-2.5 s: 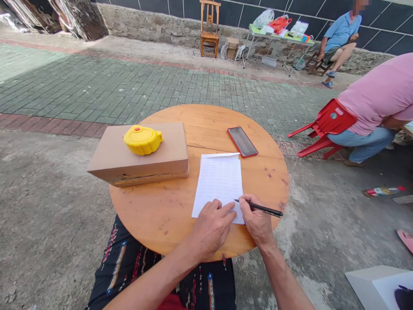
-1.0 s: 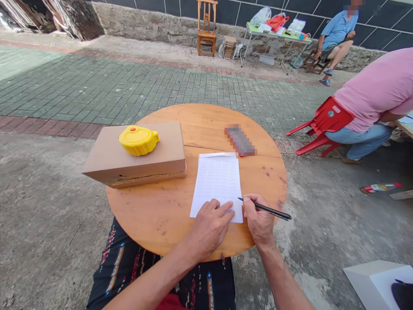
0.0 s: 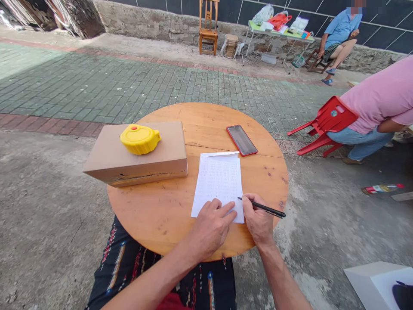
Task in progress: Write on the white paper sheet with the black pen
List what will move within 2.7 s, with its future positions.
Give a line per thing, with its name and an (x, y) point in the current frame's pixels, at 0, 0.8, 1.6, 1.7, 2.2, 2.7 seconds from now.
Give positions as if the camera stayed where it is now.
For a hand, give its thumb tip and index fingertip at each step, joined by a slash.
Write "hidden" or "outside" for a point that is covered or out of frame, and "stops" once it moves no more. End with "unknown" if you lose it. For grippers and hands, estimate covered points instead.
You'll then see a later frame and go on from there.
black pen: (263, 207) (271, 208) (250, 194) stops
left hand: (229, 220)/(236, 216) (227, 220)/(236, 216) (204, 219)/(212, 208) (198, 218)/(203, 205) (202, 213)/(203, 202) (201, 214)/(204, 203)
right hand: (245, 197)/(243, 201) (252, 194)/(250, 194) (260, 191)/(250, 179) (258, 190)/(251, 181) (255, 191)/(246, 181) (256, 190)/(248, 180)

